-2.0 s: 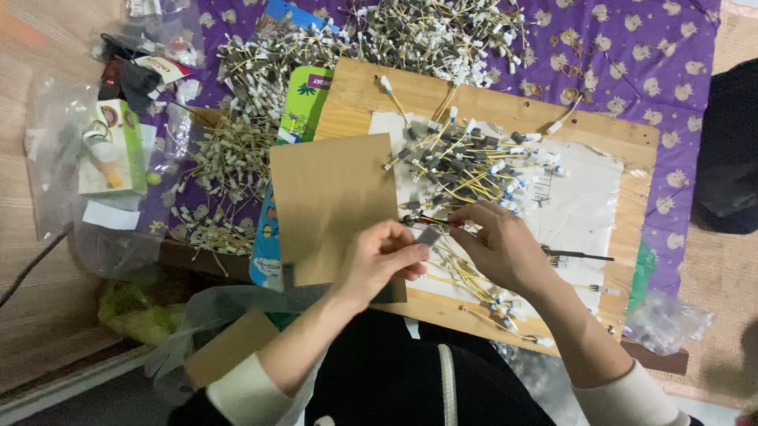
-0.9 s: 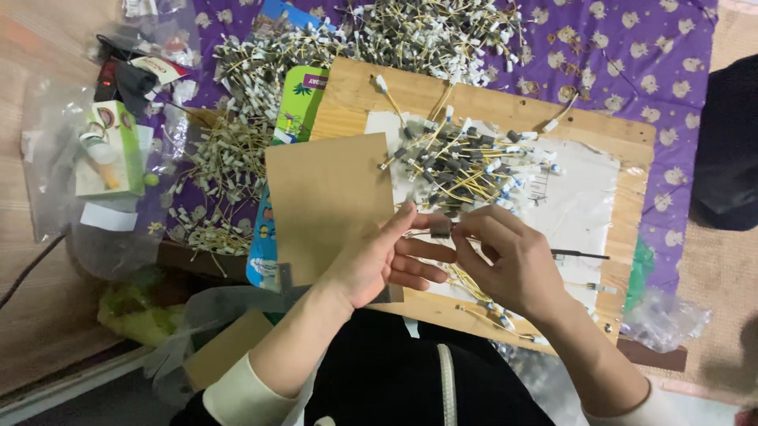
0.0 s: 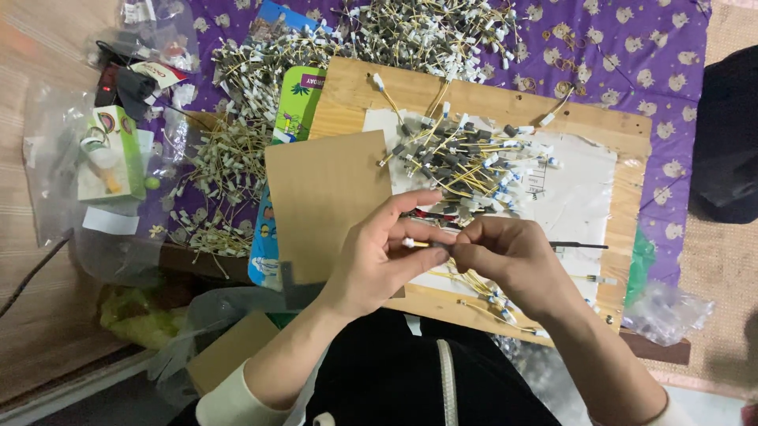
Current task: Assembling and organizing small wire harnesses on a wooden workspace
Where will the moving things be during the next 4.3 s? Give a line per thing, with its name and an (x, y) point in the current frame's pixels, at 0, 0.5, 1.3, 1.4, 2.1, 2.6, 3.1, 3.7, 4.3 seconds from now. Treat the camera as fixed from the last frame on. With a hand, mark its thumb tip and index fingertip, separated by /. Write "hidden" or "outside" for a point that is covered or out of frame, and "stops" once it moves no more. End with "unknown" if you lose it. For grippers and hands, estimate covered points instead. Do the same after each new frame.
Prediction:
yellow wire harness with white connectors: hidden hidden hidden hidden (445, 233) (427, 214) (429, 212) (433, 213) (434, 228)
gray foam pad: hidden hidden hidden hidden (287, 260) (396, 238) (430, 219) (433, 212) (435, 229)
left hand: (446, 260)/(438, 194) (342, 210)/(353, 193) (287, 293)/(273, 289) (286, 294)/(270, 293) (287, 277)/(272, 275) (392, 249)/(390, 241) (429, 228)/(426, 227) (411, 206)/(441, 222) (418, 234)/(429, 195)
right hand: (454, 251)/(455, 253) (481, 250)/(479, 239) (477, 311)/(465, 286) (480, 316)/(462, 290) (449, 245)/(448, 241) (437, 228)/(436, 212) (444, 223)/(439, 206) (452, 214)/(447, 212) (453, 229)/(455, 234)

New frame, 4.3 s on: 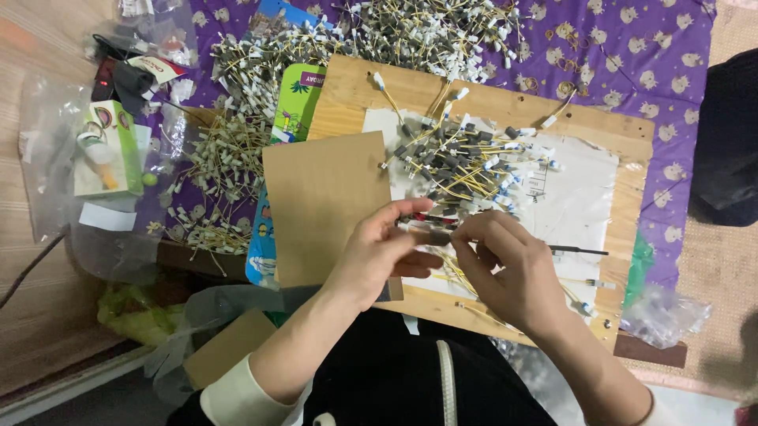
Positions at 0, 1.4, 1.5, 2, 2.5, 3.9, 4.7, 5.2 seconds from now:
yellow wire harness with white connectors: (436, 237) (446, 261) (453, 228) hidden hidden hidden hidden hidden
gray foam pad: (437, 238) (453, 263) hidden hidden hidden hidden hidden hidden
yellow wire harness with white connectors: hidden hidden hidden (440, 233) (446, 244) (432, 216) (446, 236) (440, 245)
gray foam pad: hidden hidden hidden hidden hidden (429, 225) (447, 245) (442, 243)
left hand: (420, 242)/(431, 202) (448, 266)/(459, 229) (455, 233)/(464, 212) (369, 249)/(372, 248) (392, 307)/(368, 305) (431, 230)/(424, 231) (445, 243)/(452, 227) (413, 213)/(426, 189)
right hand: (455, 239)/(457, 244) (454, 271)/(459, 282) (463, 238)/(464, 226) (439, 247)/(439, 243) (456, 259)/(454, 250) (442, 229)/(438, 214) (456, 240)/(464, 246) (460, 258)/(458, 257)

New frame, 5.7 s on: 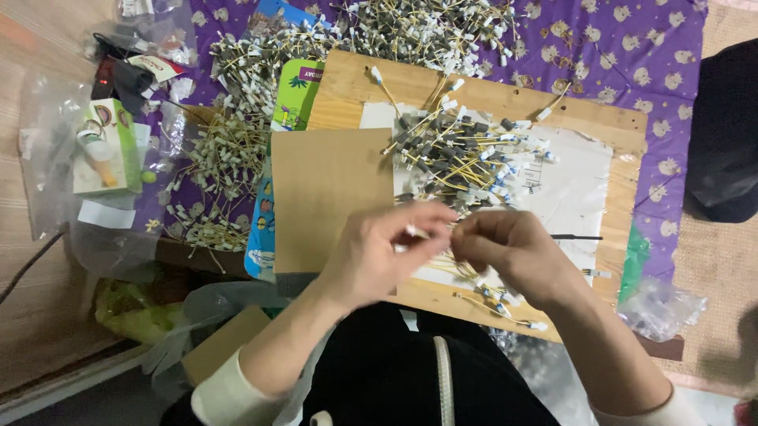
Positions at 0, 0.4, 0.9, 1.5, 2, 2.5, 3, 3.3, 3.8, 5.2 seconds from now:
yellow wire harness with white connectors: (445, 233) (380, 99) stops
gray foam pad: (402, 162) (377, 113) stops
yellow wire harness with white connectors: hidden (454, 222) (437, 225) (428, 211) (430, 205) (434, 205) (443, 223) (441, 218) (443, 214) (449, 216)
gray foam pad: hidden hidden hidden (416, 236) (426, 214) (432, 210) (446, 227) (442, 225) (442, 214) (432, 226)
left hand: (447, 244)/(452, 214) (373, 225)/(377, 213) (374, 301)/(352, 305) (407, 239)/(389, 217) (423, 222)/(421, 220) (431, 216)/(426, 226) (439, 235)/(441, 216) (430, 240)/(438, 209) (429, 217)/(433, 179) (433, 205)/(426, 174)
right hand: (453, 240)/(448, 246) (459, 238)/(461, 229) (453, 236)/(447, 230) (438, 214)/(438, 201) (438, 214)/(436, 204) (448, 206)/(442, 202) (463, 224)/(456, 216) (459, 225)/(456, 218) (459, 225)/(453, 220) (455, 236)/(447, 241)

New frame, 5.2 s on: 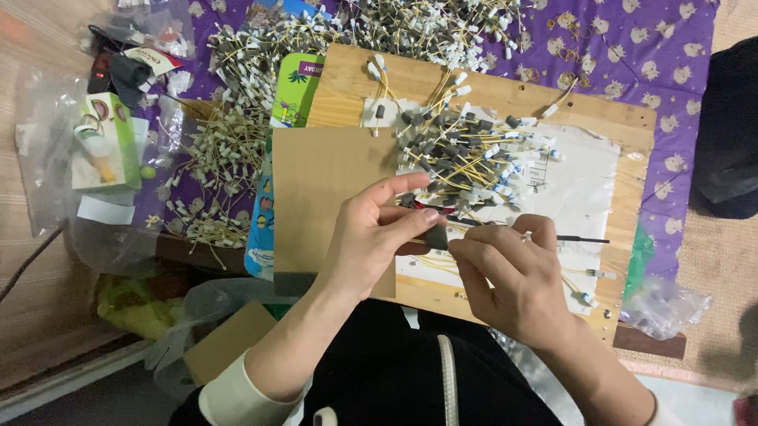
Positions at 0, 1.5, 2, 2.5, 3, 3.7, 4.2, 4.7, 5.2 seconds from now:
yellow wire harness with white connectors: hidden hidden (533, 272) (549, 278) (427, 201) (432, 207) (437, 209) (440, 231) (434, 232)
gray foam pad: hidden hidden hidden (356, 245) (362, 226) (430, 215) (435, 213) (436, 238) (435, 229)
left hand: (437, 214)/(430, 180) (341, 300)/(351, 269) (356, 318)/(333, 306) (350, 268)/(344, 256) (359, 238)/(351, 224) (429, 222)/(422, 220) (430, 221)/(424, 237) (434, 217)/(446, 213) (400, 196)/(427, 186)
right hand: (459, 246)/(451, 252) (561, 273)/(542, 264) (537, 275)/(544, 269) (545, 273)/(544, 263) (425, 211)/(427, 205) (445, 217)/(440, 205) (445, 208)/(448, 203) (452, 230)/(450, 225) (453, 242)/(454, 242)

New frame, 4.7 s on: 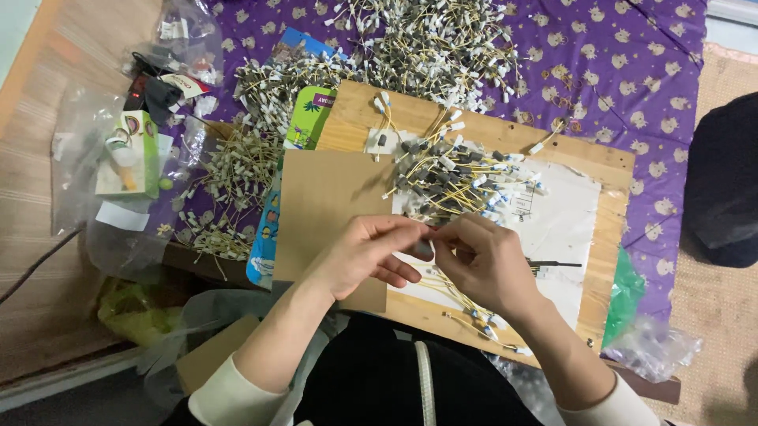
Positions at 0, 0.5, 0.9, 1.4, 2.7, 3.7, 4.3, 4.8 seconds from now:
yellow wire harness with white connectors: hidden hidden hidden (494, 211) (421, 225) (423, 226) (420, 226) (418, 232)
gray foam pad: hidden hidden hidden hidden (373, 251) (420, 237) (417, 236) (421, 218)
left hand: (418, 231)/(431, 230) (388, 208)/(414, 205) (426, 264)/(426, 224) (330, 309)/(347, 286) (369, 266)/(364, 232) (420, 240)/(415, 241) (425, 228)/(415, 235) (393, 195)/(426, 222)
right hand: (435, 244)/(433, 239) (434, 253)/(434, 253) (432, 249)/(432, 263) (483, 215)/(481, 204) (442, 236)/(440, 229) (438, 238)/(430, 226) stops

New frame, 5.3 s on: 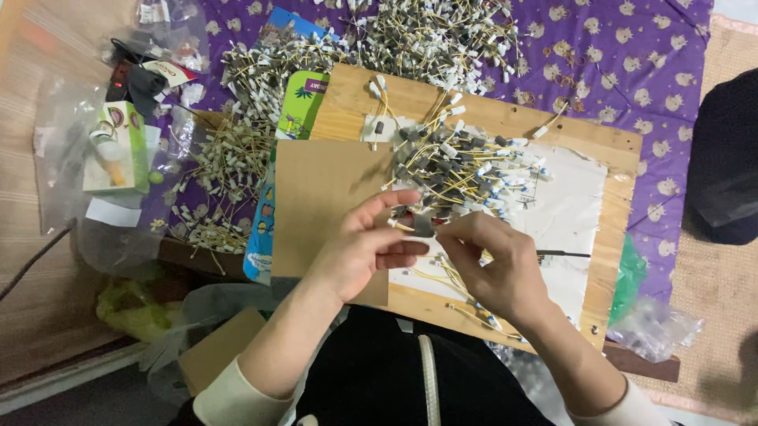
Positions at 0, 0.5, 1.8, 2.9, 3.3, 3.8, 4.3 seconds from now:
gray foam pad: (423, 224) (426, 242) hidden hidden hidden hidden hidden
yellow wire harness with white connectors: hidden hidden (437, 262) (413, 215) (419, 217) (422, 218) (412, 234)
gray foam pad: hidden hidden hidden (374, 234) (417, 227) (418, 225) (421, 220)
left hand: (411, 230)/(418, 195) (429, 265)/(427, 198) (327, 313)/(293, 315) (369, 242)/(366, 234) (414, 235)/(411, 233) (428, 221)/(417, 229) (381, 192)/(426, 210)
right hand: (443, 239)/(436, 231) (439, 243)/(436, 255) (434, 278)/(430, 264) (425, 226)/(414, 213) (433, 231)/(425, 196) (434, 234)/(429, 210) (437, 239)/(435, 229)

